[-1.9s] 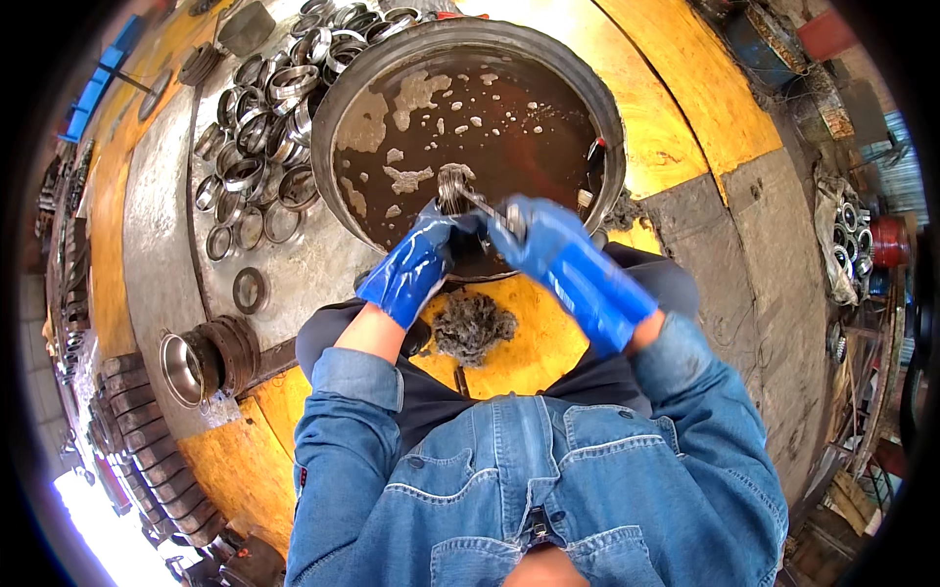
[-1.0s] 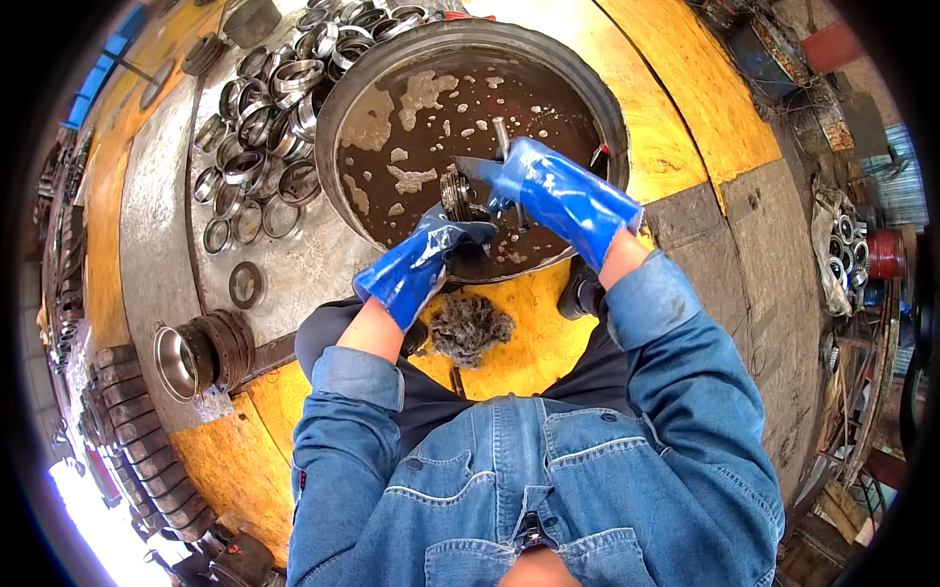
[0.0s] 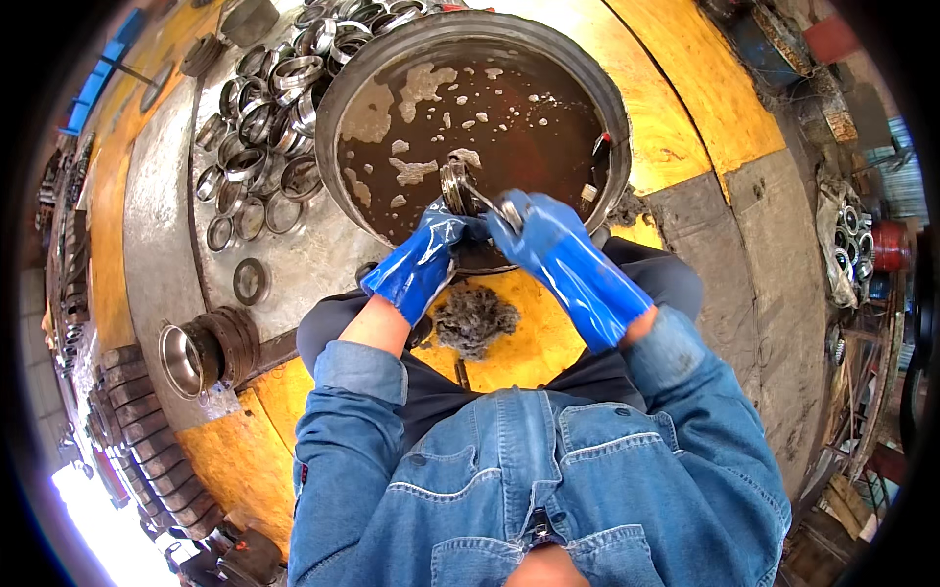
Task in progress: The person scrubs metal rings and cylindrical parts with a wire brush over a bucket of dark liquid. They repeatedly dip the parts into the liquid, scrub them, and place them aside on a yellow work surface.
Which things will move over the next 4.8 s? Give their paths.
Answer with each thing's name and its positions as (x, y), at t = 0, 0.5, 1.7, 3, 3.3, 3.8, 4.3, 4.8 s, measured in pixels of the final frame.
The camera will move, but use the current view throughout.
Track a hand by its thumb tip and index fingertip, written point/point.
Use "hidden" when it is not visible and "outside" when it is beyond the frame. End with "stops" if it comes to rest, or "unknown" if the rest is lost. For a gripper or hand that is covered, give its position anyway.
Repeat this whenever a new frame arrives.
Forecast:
grooved metal ring: (458, 188) (463, 203) (461, 188) (452, 186) (455, 182) (437, 191) (449, 182) (475, 187)
metal scraper tool: (496, 208) (500, 133) (491, 152) (554, 109) (698, 242) (650, 274) hidden hidden
left hand: (485, 219)/(482, 199) (467, 196)/(474, 182) (480, 215)/(481, 198) (480, 211)/(480, 190) (454, 224)/(454, 201) (448, 228)/(447, 205) (454, 235)/(455, 211) (480, 238)/(485, 214)
right hand: (490, 216)/(507, 219) (465, 159)/(499, 175) (478, 175)/(495, 179) (546, 122)/(569, 135) (688, 247)/(689, 258) (649, 311)/(667, 302) (623, 143)/(632, 153) (584, 164)/(584, 162)

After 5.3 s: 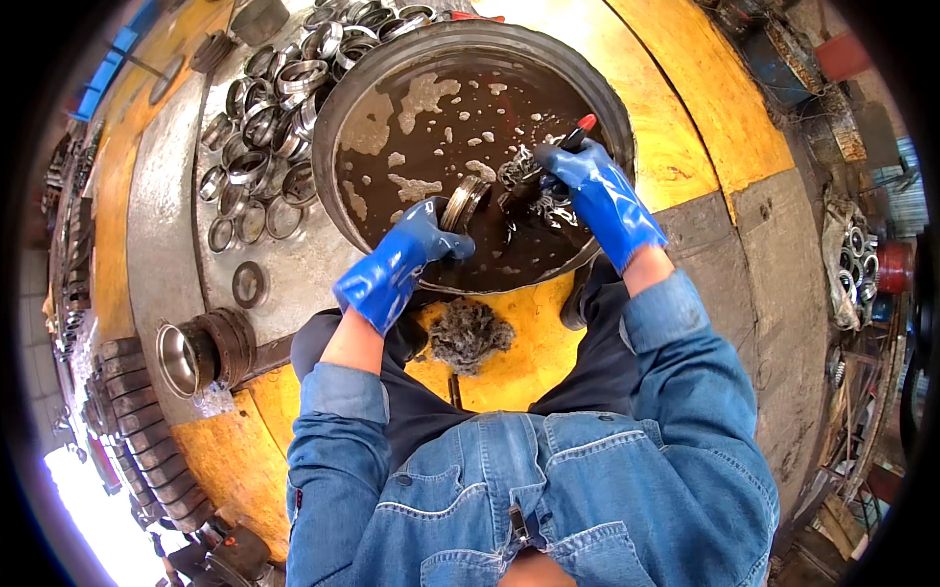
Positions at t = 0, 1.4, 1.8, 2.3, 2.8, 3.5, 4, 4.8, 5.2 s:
grooved metal ring: (464, 204) (454, 205) (456, 205) (436, 222) (440, 236) (453, 211) (454, 207) (453, 218) (441, 226)
black brush with red tip: (566, 144) (536, 169) (560, 150) (476, 151) (462, 171) (556, 154) (552, 163) (519, 145) (487, 162)
left hand: (471, 246)/(464, 219) (448, 254)/(434, 223) (454, 250)/(445, 221) (453, 254)/(438, 229) (453, 257)/(441, 230) (454, 245)/(441, 220) (448, 244)/(438, 215) (453, 252)/(443, 223) (447, 254)/(441, 227)
right hand: (540, 150)/(545, 162) (492, 184)/(490, 192) (509, 163)/(509, 165) (460, 176)/(469, 172) (454, 186)/(466, 184) (532, 166)/(541, 171) (523, 164)/(526, 167) (496, 166)/(500, 168) (473, 189)/(480, 181)

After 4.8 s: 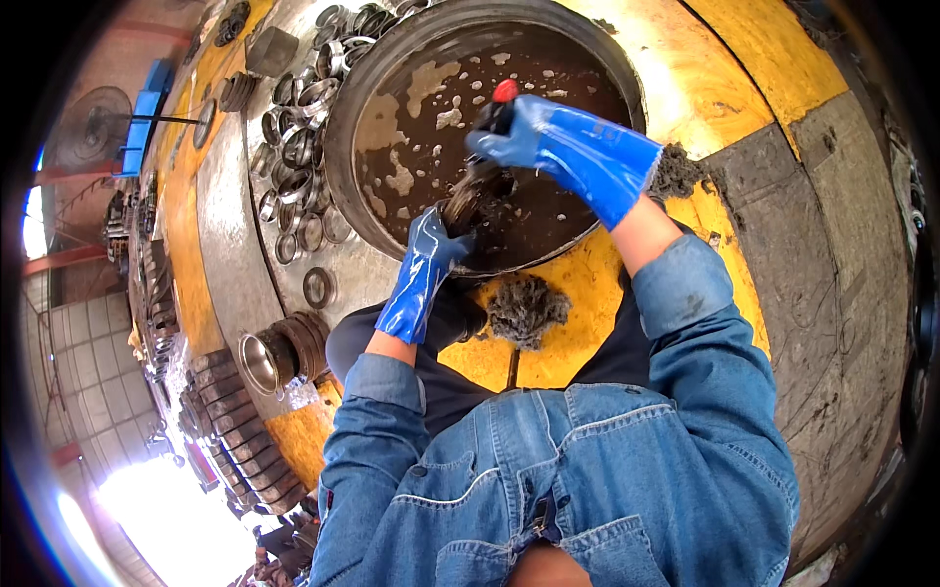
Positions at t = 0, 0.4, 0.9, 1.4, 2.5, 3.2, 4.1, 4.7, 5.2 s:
grooved metal ring: (470, 200) (461, 210) (490, 181) (441, 203) (457, 193) (451, 225) (490, 189) (439, 212) (447, 208)
black brush with red tip: (496, 116) (469, 141) (538, 141) (469, 165) (527, 125) (444, 169) (532, 126) (463, 156) (475, 170)
left hand: (475, 233)/(462, 206) (471, 235)/(463, 210) (484, 185)/(463, 165) (467, 214)/(459, 191) (464, 218)/(455, 200) (478, 231)/(464, 195) (483, 200)/(473, 169) (463, 221)/(450, 190) (468, 221)/(458, 195)
right hand: (473, 144)/(486, 144) (456, 173)/(469, 162) (535, 149)/(546, 151) (453, 185)/(455, 170) (497, 145)/(508, 148) (435, 186)/(454, 170) (513, 138)/(529, 142) (445, 173)/(462, 169) (453, 172)/(460, 165)

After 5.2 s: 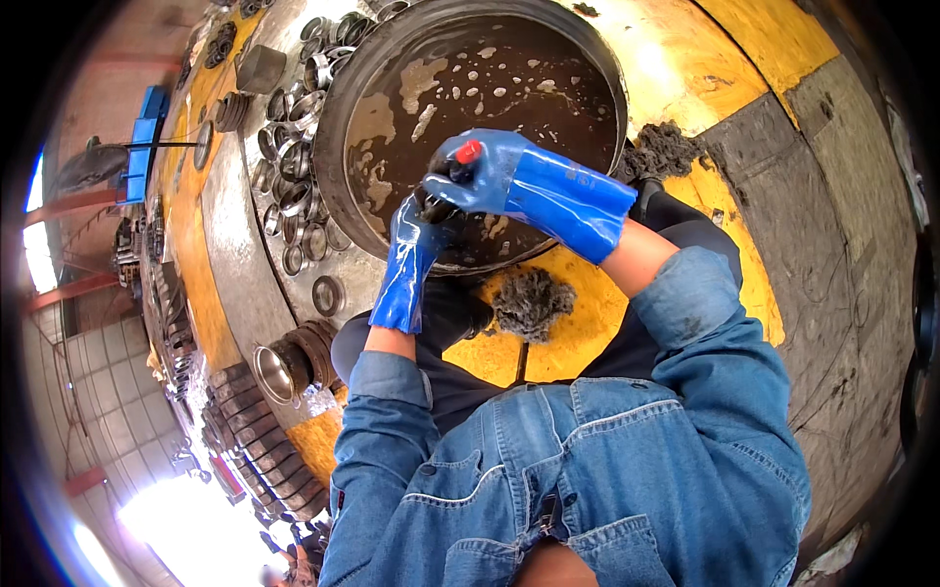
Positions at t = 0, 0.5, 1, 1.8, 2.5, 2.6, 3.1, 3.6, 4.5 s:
grooved metal ring: (439, 207) (461, 191) (461, 192) (463, 191) (465, 191) (468, 186) (465, 189) (454, 200) (472, 172)
black brush with red tip: (458, 167) (530, 124) (487, 102) (498, 115) (507, 126) (526, 111) (524, 122) (424, 112) (518, 111)
left hand: (461, 218)/(450, 193) (466, 215)/(443, 188) (466, 217)/(441, 186) (476, 182)/(464, 156) (469, 217)/(458, 188) (470, 216)/(456, 186) (465, 218)/(452, 195) (465, 230)/(444, 199) (470, 196)/(442, 156)
right hand: (436, 172)/(444, 164) (517, 135)/(532, 130) (449, 133)/(478, 132) (502, 140)/(516, 134) (468, 147)/(483, 148) (488, 129)/(504, 130) (504, 140)/(525, 138) (403, 152)/(431, 140) (499, 133)/(515, 132)

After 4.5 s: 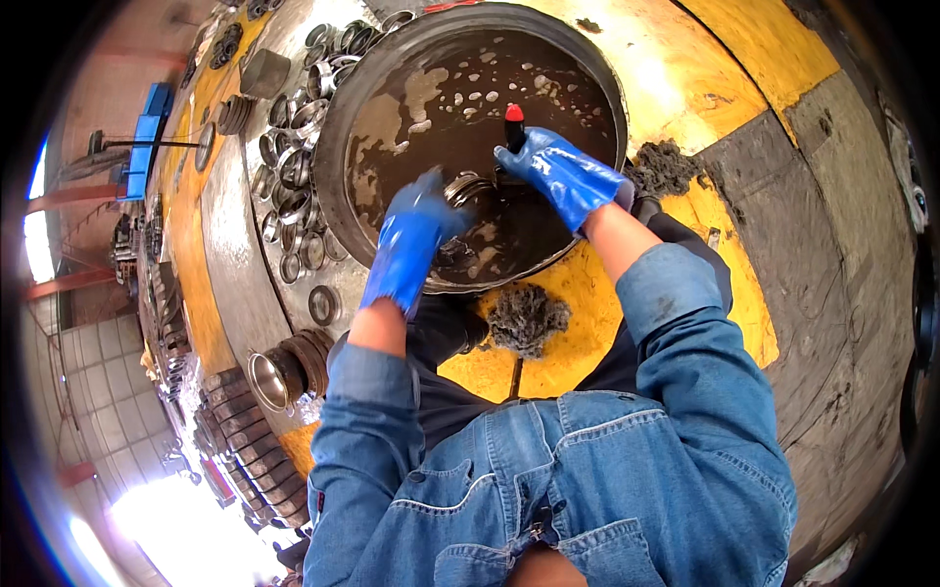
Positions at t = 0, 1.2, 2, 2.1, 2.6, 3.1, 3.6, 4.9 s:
grooved metal ring: (468, 192) (432, 222) (458, 211) (445, 217) (428, 226) (457, 210) (446, 209) (433, 209)
black brush with red tip: (514, 132) (443, 167) (484, 108) (445, 143) (442, 169) (502, 125) (482, 169) (490, 171)
left hand: (466, 216)/(439, 176) (455, 232)/(444, 207) (446, 236)/(431, 205) (444, 240)/(429, 211) (446, 236)/(434, 211) (444, 238)/(435, 215) (415, 210)/(406, 190) (432, 213)/(410, 217)
right hand: (495, 154)/(511, 152) (420, 180)/(439, 171) (438, 142)/(465, 151) (415, 173)/(444, 170) (424, 185)/(442, 177) (464, 137)/(483, 145) (476, 193)/(491, 201) (467, 197)/(477, 215)

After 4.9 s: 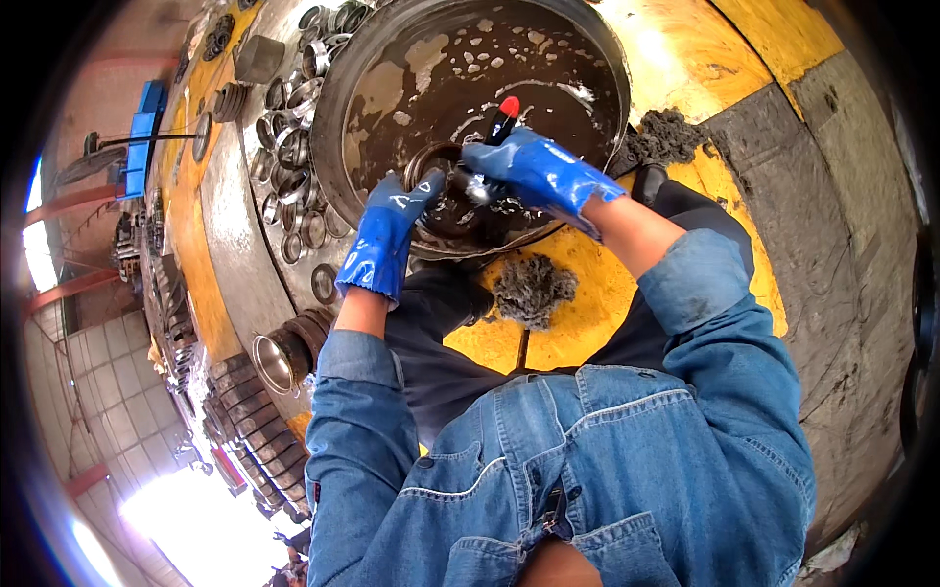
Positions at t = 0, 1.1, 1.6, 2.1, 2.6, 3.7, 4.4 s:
grooved metal ring: (439, 173) (455, 166) (450, 167) (450, 173) (446, 173) (446, 176) (446, 199)
black brush with red tip: (498, 129) (494, 189) (507, 133) (475, 198) (504, 149) (493, 161) (501, 148)
left hand: (438, 176)/(416, 182) (446, 168)/(435, 178) (445, 166)/(430, 171) (441, 169)/(426, 171) (436, 175)/(412, 182) (441, 186)/(410, 190) (437, 159)/(415, 150)
right hand: (474, 155)/(484, 175) (497, 191)/(494, 177) (465, 144)/(466, 157) (477, 197)/(479, 183) (468, 163)/(463, 185) (467, 184)/(477, 197) (473, 175)/(482, 197)

